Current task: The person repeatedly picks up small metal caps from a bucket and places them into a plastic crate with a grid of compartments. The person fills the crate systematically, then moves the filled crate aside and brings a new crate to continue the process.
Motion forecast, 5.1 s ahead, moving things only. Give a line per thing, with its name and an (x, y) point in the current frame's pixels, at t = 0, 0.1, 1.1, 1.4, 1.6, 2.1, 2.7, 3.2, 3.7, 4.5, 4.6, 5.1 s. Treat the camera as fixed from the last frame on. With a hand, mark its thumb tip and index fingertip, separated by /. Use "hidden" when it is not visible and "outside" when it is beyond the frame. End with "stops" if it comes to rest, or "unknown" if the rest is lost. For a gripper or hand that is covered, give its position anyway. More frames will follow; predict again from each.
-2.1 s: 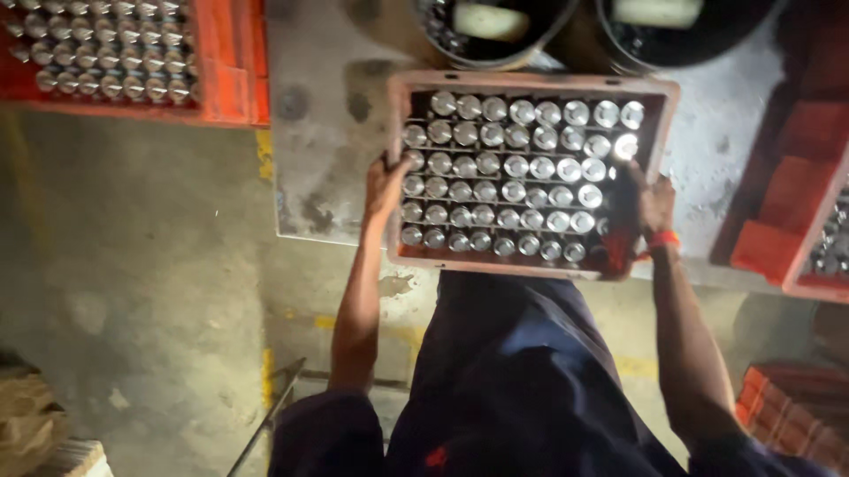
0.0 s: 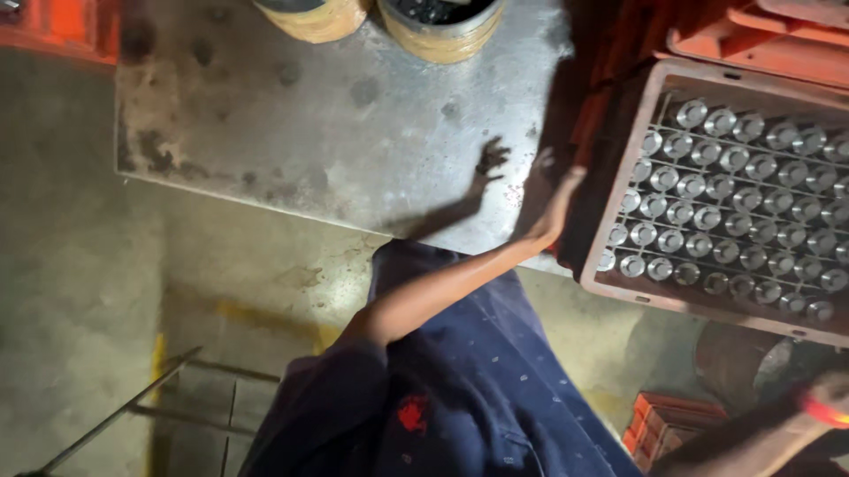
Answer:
red crate of metal parts: (53, 24) (53, 24) (53, 24) (53, 24) (53, 24) (53, 24) (53, 24) outside (104, 10) (266, 152) (291, 162) (390, 158)
left hand: (591, 168)/(569, 156) (597, 173)/(575, 161) (325, 222)/(307, 212) (277, 367)/(269, 380) (276, 359)/(275, 373) (149, 232)/(147, 234) (132, 266)/(148, 280) (122, 261)/(139, 278) outside (144, 117)/(155, 114) (171, 133)/(180, 131) (276, 136)/(276, 141)

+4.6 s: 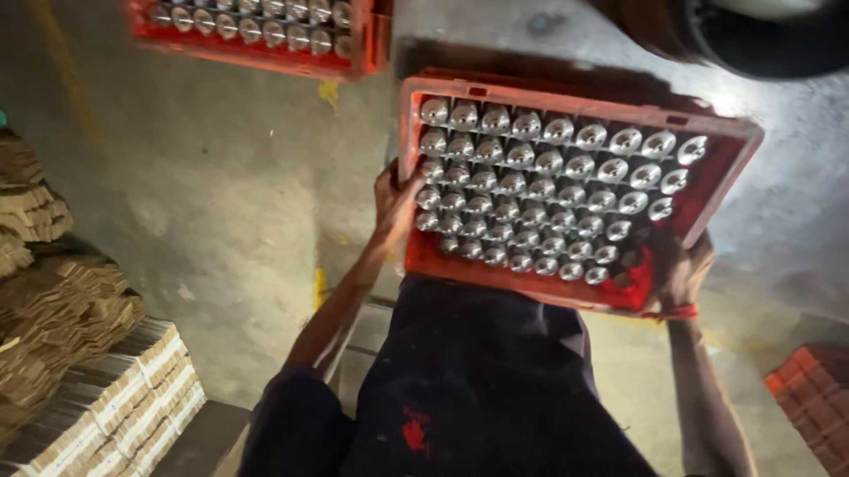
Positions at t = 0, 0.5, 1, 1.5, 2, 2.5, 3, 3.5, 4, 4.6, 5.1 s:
red crate of metal parts: (560, 193) (689, 189) (681, 168) (698, 167) (725, 191) (719, 188) (720, 202) (718, 198) (719, 187) (741, 199) (741, 199)
left hand: (426, 168)/(424, 155) (542, 161)/(524, 155) (553, 134)/(535, 123) (565, 126)/(543, 136) (578, 118)/(544, 121) (594, 103)/(558, 102) (609, 108)/(575, 105) (605, 106)/(567, 116) (594, 106)/(559, 107) (522, 177)/(512, 174) (583, 185)/(576, 178)
right hand: (665, 231)/(672, 217) (821, 200)/(816, 217) (821, 164)/(830, 185) (829, 170)/(839, 172) outside outside outside outside outside outside outside

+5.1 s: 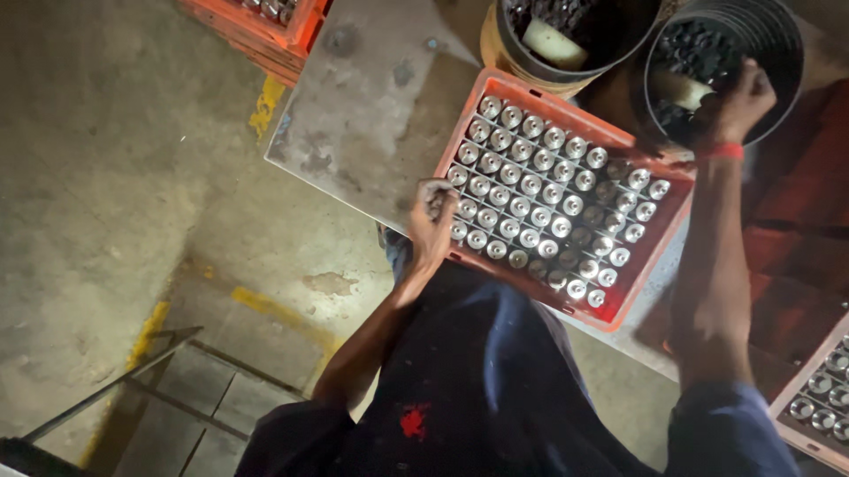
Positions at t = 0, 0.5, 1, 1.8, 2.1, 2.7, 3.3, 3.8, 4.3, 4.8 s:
handful of small dark metal caps: (753, 85) (491, 226) (472, 218) (417, 202) (425, 193) (426, 189) (425, 186) (463, 189) (440, 190) (458, 191)
left hand: (455, 194)/(451, 187) (488, 190)/(512, 194) (471, 195)/(496, 196) (402, 182)/(427, 161) (410, 173)/(436, 155) (412, 170)/(436, 152) (410, 166)/(435, 147) (450, 164)/(479, 154) (430, 167)/(449, 168) (449, 162)/(462, 173)
right hand: (751, 44)/(734, 57) (468, 208)/(472, 206) (446, 197)/(448, 194) (474, 215)/(474, 206) (477, 195)/(476, 187) (481, 177)/(485, 168) (484, 145)/(491, 139) (456, 210)/(464, 191) (516, 136)/(512, 128) (486, 159)/(495, 149)

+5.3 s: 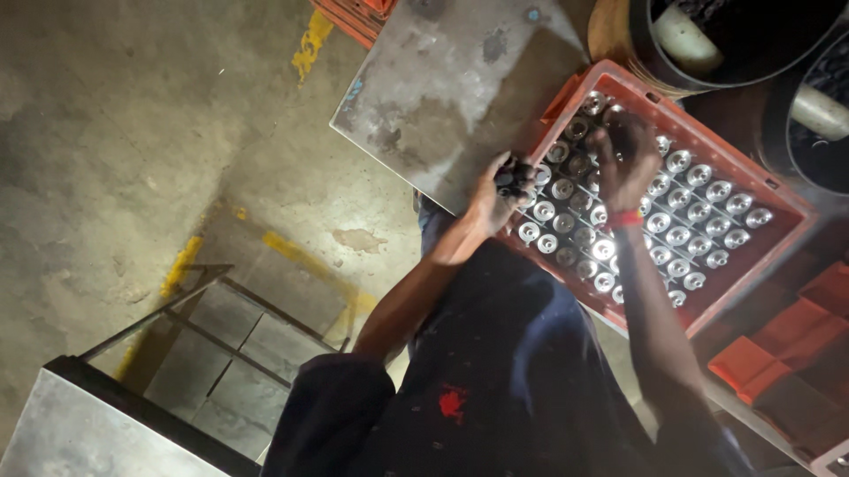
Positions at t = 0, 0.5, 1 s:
handful of small dark metal caps: (511, 179) (511, 184) (527, 231)
left hand: (507, 152)/(525, 164) (511, 156)/(522, 169) (529, 210)/(535, 221)
right hand: (604, 125)/(606, 115) (597, 102)/(598, 85) (553, 227)/(557, 218)

